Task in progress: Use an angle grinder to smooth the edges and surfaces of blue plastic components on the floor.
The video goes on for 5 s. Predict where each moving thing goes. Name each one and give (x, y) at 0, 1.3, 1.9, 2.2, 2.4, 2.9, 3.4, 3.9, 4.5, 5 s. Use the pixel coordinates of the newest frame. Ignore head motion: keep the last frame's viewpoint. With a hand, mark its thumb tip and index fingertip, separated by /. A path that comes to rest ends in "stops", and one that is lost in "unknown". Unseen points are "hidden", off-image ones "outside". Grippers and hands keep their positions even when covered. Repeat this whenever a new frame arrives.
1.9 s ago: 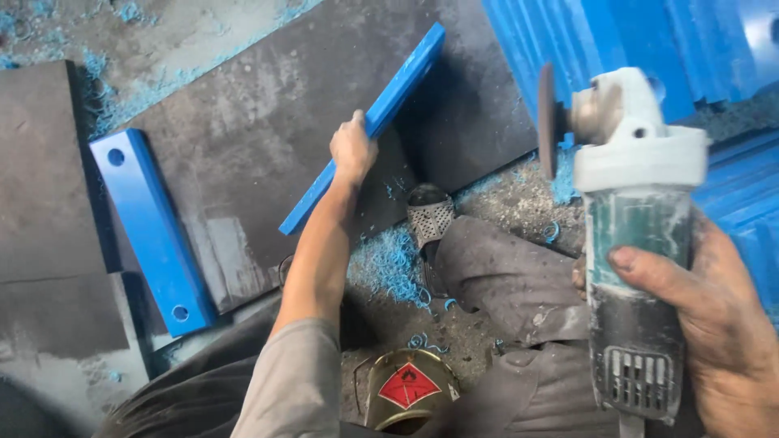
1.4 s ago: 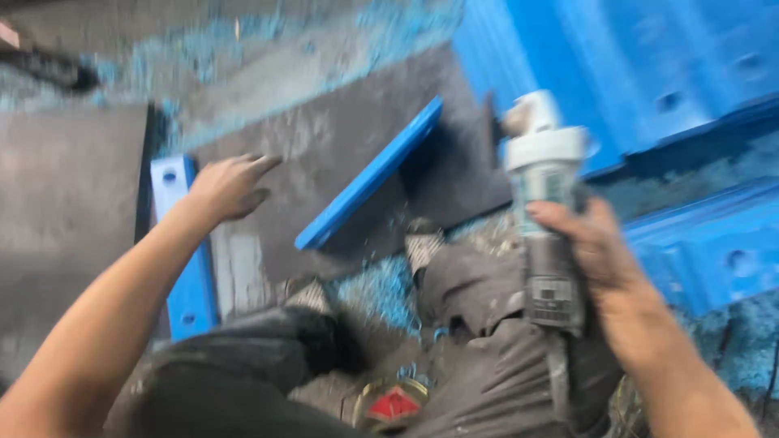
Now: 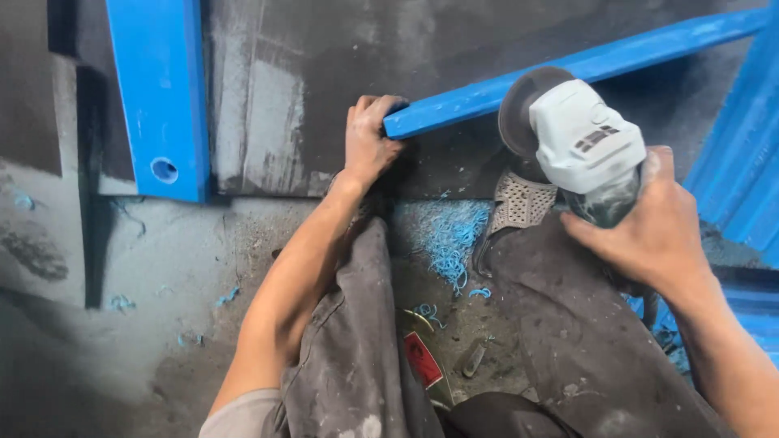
angle grinder: (592, 164) (492, 162) (496, 156) (450, 162) (503, 161) (525, 156) (513, 134) (562, 130) (638, 125) (631, 125)
blue plastic bar with two holes: (578, 71) (549, 85) (546, 83) (542, 86) (547, 87) (557, 86) (539, 85) (509, 98) (511, 89) (506, 89)
right hand: (570, 213)/(637, 154) (488, 209)/(524, 152) (485, 210)/(523, 152) (460, 214)/(487, 147) (498, 211)/(540, 152) (514, 206)/(563, 150) (511, 186)/(555, 127) (540, 180)/(597, 129) (599, 156)/(667, 113) (601, 157)/(678, 105)

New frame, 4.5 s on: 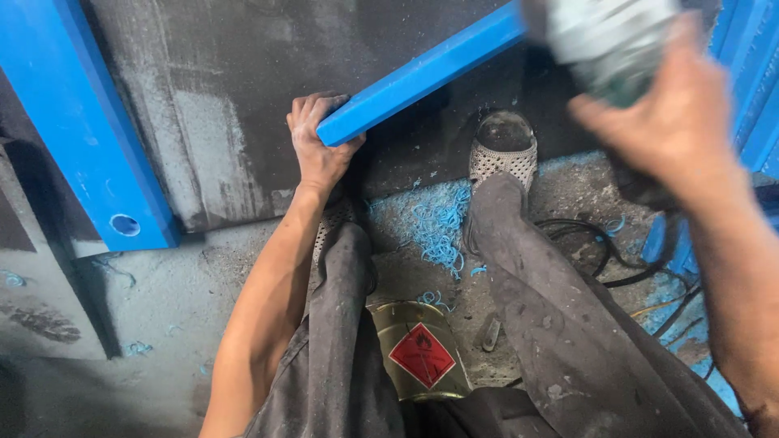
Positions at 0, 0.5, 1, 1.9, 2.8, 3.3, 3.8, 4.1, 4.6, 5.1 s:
angle grinder: (621, 61) (611, 65) (516, 75) (540, 86) (635, 137) (615, 104) (636, 107) (611, 96) (614, 89) (680, 100)
blue plastic bar with two holes: (469, 49) (464, 50) (428, 74) (443, 62) (440, 71) (440, 71) (440, 71) (440, 71) (486, 66) (459, 85)
left hand: (361, 128)/(346, 100) (365, 122)/(350, 99) (360, 128)/(349, 99) (360, 127)/(347, 98) outside/(538, 406) outside/(557, 410) outside/(534, 403) (432, 152)/(403, 86) (395, 123)/(392, 89) (347, 164)/(333, 146)
right hand: (582, 110)/(656, 37) (583, 113)/(666, 25) (519, 146)/(575, 61) (537, 149)/(603, 85) (595, 166)/(632, 109) (585, 132)/(630, 89) (610, 139)/(645, 107) (581, 133)/(657, 70) (582, 132)/(670, 67) (646, 121)/(697, 95)

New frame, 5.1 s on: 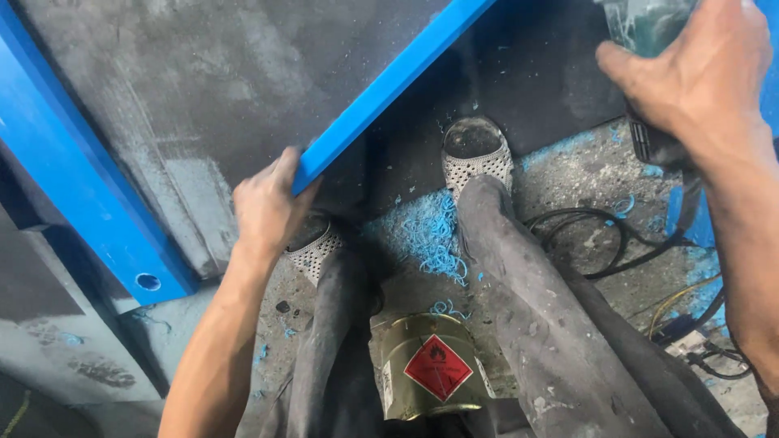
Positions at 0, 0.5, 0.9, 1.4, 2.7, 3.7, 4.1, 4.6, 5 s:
angle grinder: (651, 30) (467, 88) (540, 36) (541, 37) (430, 87) (618, 65) (377, 209) (265, 266) (477, 128)
blue plastic bar with two holes: (396, 79) (354, 113) (354, 114) (358, 112) (361, 101) (328, 114) (249, 184) (266, 173) (316, 149)
left hand: (318, 178)/(298, 165) (328, 168)/(305, 143) (330, 168)/(310, 150) (329, 167)/(309, 147) (326, 164)/(306, 156) (264, 227)/(236, 212) (216, 225)/(172, 216) (215, 220)/(181, 209) (227, 228)/(189, 226)
right hand: (618, 63)/(668, 20) (479, 153)/(521, 61) (527, 105)/(584, 20) (524, 88)/(568, 9) (461, 141)/(486, 48) (615, 114)/(607, 121) (401, 274)/(390, 187) (305, 316)/(275, 221) (492, 196)/(519, 114)

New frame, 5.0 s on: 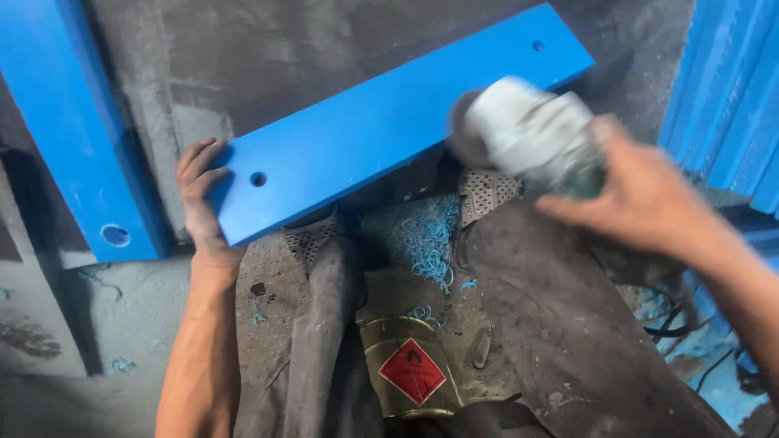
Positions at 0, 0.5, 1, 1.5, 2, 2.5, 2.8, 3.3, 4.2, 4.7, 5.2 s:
angle grinder: (542, 140) (735, 101) outside outside outside outside outside outside outside outside outside
blue plastic bar with two holes: (396, 122) (433, 103) (572, 239) (540, 365) (550, 287) (511, 306) (525, 301) (535, 304) (501, 310) (568, 290) (566, 277)
left hand: (260, 185)/(226, 171) (272, 172)/(266, 168) (555, 252)/(626, 184) (543, 364)/(535, 352) (546, 316)/(550, 278) (565, 341)/(569, 293) (554, 332)/(561, 292) (561, 337)/(565, 296) (573, 344)/(569, 298) (553, 326)/(566, 283) (546, 320)/(565, 280)
right hand: (545, 204)/(581, 136) (683, 150)/(754, 100) outside outside outside outside outside outside outside outside outside

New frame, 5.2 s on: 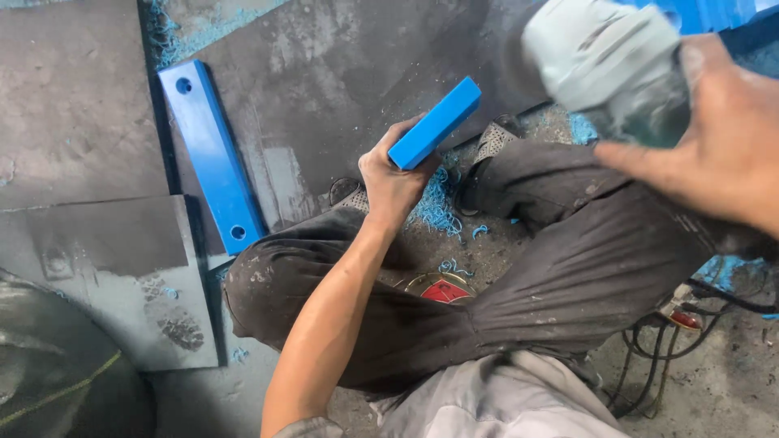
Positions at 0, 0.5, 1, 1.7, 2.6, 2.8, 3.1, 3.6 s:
angle grinder: (621, 79) (691, 46) (699, 40) (677, 44) (657, 31) outside (501, 57) (360, 126)
blue plastic bar with two holes: (433, 125) (431, 126) (434, 81) (411, 4) (403, 57) (411, 70) (414, 67) (414, 56)
left hand: (432, 154)/(422, 117) (452, 138)/(431, 121) (449, 116)/(434, 100) (395, 53)/(393, 42) (324, 157)/(294, 126) (343, 150)/(316, 129) (327, 140)/(312, 133) (321, 136)/(311, 131)
right hand: (600, 158)/(662, 71) (711, 30)/(648, 51) (717, 18)/(659, 43) (695, 35)/(651, 51) (669, 74)/(628, 88) (603, 92)/(599, 63) (509, 106)/(518, 43) (394, 148)/(383, 96)

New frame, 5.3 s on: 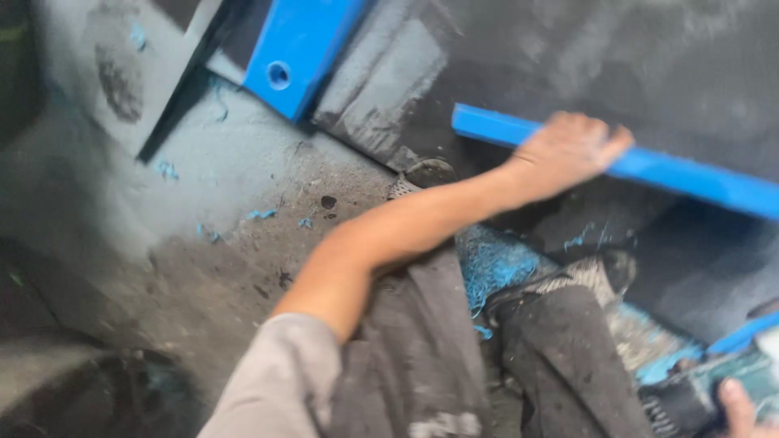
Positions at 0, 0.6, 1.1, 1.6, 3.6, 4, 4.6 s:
angle grinder: (724, 389) hidden hidden (746, 358) hidden (681, 358) (751, 383)
blue plastic bar with two holes: (639, 167) (503, 72) (447, 45) (446, 42) (409, 18) (406, 21) outside
left hand: (593, 151)/(617, 132) (485, 110)/(453, 74) (442, 46)/(416, 29) (429, 59)/(405, 52) (315, 119)/(279, 108) (312, 102)/(318, 105) (312, 106)/(318, 106)

